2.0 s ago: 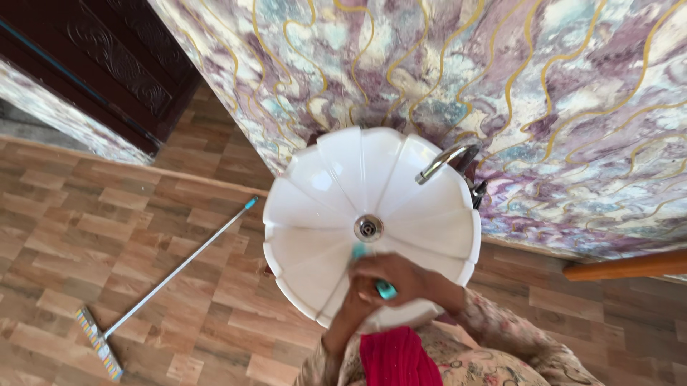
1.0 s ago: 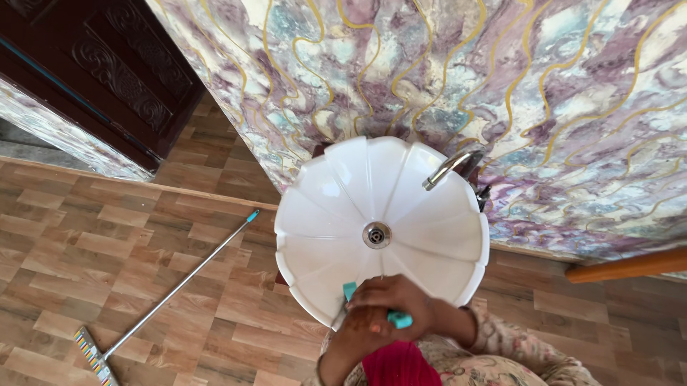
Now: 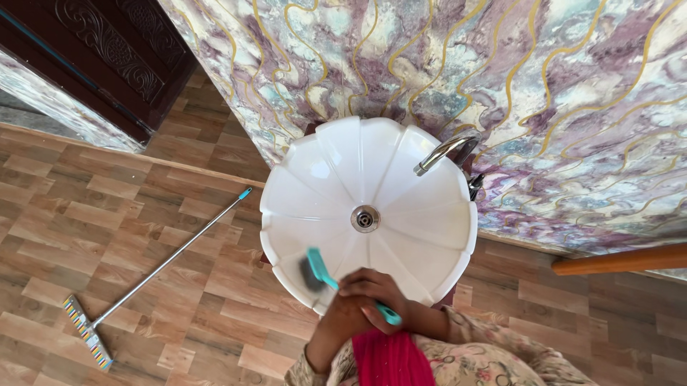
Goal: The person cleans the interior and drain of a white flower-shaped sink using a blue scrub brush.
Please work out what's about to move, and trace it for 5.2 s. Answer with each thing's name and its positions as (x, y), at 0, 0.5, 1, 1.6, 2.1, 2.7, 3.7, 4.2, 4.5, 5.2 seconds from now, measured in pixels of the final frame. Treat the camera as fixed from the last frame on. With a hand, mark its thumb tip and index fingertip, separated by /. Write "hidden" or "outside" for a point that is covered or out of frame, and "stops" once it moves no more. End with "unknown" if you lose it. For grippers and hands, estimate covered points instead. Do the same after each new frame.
blue scrub brush: (350, 291) (339, 270) (367, 267) (400, 276) (429, 257) (384, 253) (338, 245) (325, 233) (301, 248) (321, 227)
left hand: (381, 299)/(384, 278) (369, 293)/(367, 280) (374, 301)/(373, 286) (409, 293)/(413, 277) (437, 269)/(437, 250) (403, 274)/(405, 259) (351, 281)/(361, 265) (341, 272)/(344, 265) (323, 279)/(331, 266) (337, 255)/(344, 240)
right hand: (364, 309)/(343, 290) (336, 291)/(324, 276) (351, 294)/(341, 278) (401, 296)/(391, 275) (420, 270)/(416, 254) (389, 275)/(377, 257) (321, 274)/(320, 249) (315, 250)/(318, 228) (288, 262)/(287, 236) (299, 247)/(298, 221)

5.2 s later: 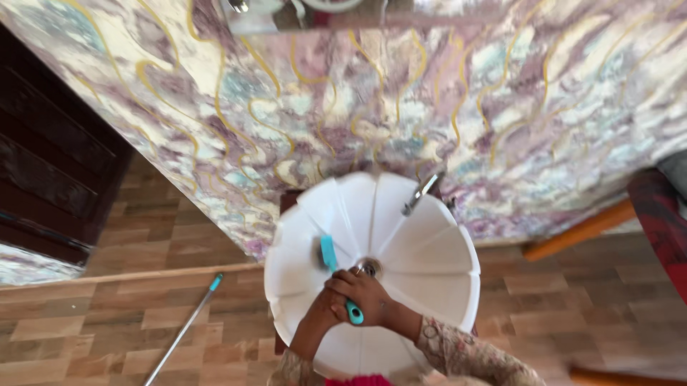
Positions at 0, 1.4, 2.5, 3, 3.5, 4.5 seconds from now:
blue scrub brush: (340, 281) (332, 285) (320, 320) (331, 302) (338, 298) (328, 328)
left hand: (357, 302)/(360, 286) (339, 312)/(346, 297) (338, 349)/(350, 333) (337, 336)/(348, 321) (346, 333)/(352, 316) (338, 359)/(347, 349)
right hand: (334, 309)/(327, 283) (301, 303)/(309, 282) (305, 330)/(298, 312) (304, 317)/(303, 298) (310, 315)/(310, 296) (315, 334)/(316, 317)

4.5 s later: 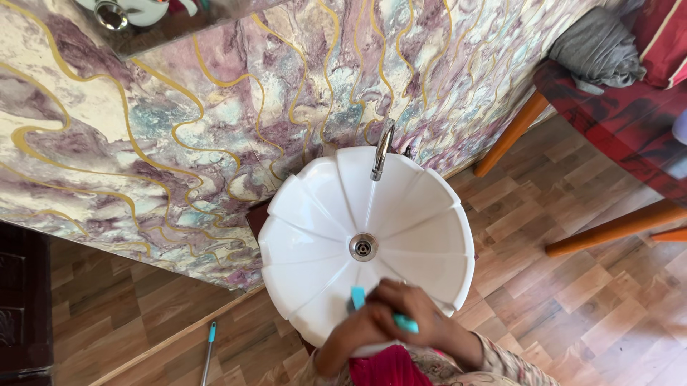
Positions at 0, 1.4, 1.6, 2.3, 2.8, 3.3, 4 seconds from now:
blue scrub brush: (381, 310) (374, 285) (385, 302) (377, 270) (384, 295) (372, 288) (380, 299)
left hand: (399, 335)/(400, 323) (410, 324)/(406, 309) (410, 319)/(411, 301) (406, 296)/(406, 275) (398, 301)/(400, 283) (399, 301)/(396, 284) (395, 319)/(395, 311)
right hand: (382, 317)/(374, 302) (376, 312)/(361, 284) (388, 312)/(372, 293) (369, 294)/(357, 282) (369, 303)/(355, 284) (366, 308)/(353, 297) (370, 311)/(363, 297)

